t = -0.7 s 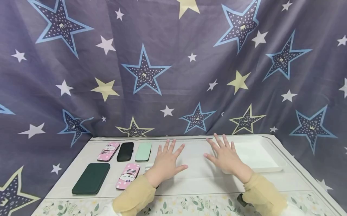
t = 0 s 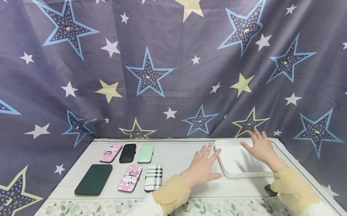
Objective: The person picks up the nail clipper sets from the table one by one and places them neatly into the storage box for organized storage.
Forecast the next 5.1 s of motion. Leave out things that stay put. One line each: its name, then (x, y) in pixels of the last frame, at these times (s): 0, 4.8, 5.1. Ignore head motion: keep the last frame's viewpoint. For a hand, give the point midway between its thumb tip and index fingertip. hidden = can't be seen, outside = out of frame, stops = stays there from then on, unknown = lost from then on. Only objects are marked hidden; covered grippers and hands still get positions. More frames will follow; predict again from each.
white storage tray: (247, 158) (228, 161) (226, 162)

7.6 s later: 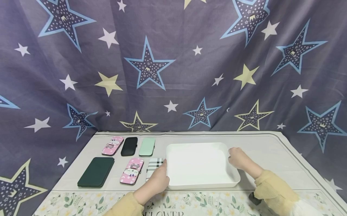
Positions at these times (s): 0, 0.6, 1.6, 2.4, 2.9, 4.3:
left hand: (162, 167) (160, 168) (161, 167) (156, 153) (155, 158) (153, 161)
right hand: (225, 155) (223, 158) (220, 149) stops

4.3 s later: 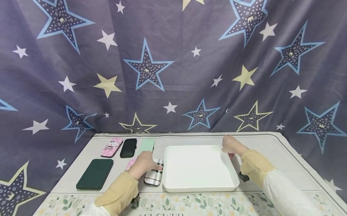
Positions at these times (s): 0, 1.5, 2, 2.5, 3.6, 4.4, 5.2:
plaid nail clipper case: (154, 173) (152, 167) (161, 155) (181, 150) (210, 160) (218, 164) (217, 165)
left hand: (152, 162) (146, 158) (154, 146) (174, 141) (202, 151) (209, 156) (205, 159)

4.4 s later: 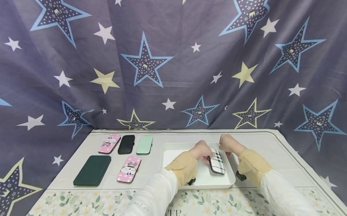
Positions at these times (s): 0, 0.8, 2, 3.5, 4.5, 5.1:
left hand: (207, 154) (203, 157) (205, 155) (182, 143) (136, 153) (127, 162)

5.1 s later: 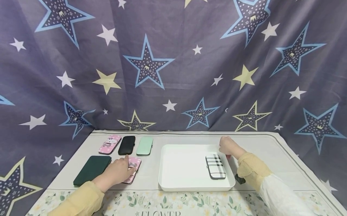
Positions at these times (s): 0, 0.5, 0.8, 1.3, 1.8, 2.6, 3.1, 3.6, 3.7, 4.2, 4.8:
pink cartoon nail clipper case: (132, 168) (130, 170) (130, 170) (131, 169) (132, 169) (131, 166) (134, 156) (140, 148) (142, 146) (152, 141) (166, 139)
left hand: (127, 163) (128, 167) (128, 166) (126, 161) (126, 164) (125, 160) (127, 152) (133, 143) (135, 141) (145, 136) (159, 135)

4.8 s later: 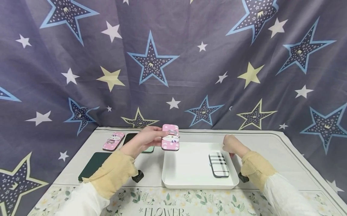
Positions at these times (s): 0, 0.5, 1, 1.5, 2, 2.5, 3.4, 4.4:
pink cartoon nail clipper case: (170, 137) (181, 138) (191, 145) (198, 152) (200, 155) (200, 160) (201, 162) (200, 163)
left hand: (163, 132) (174, 134) (184, 140) (191, 148) (193, 152) (194, 155) (194, 158) (190, 158)

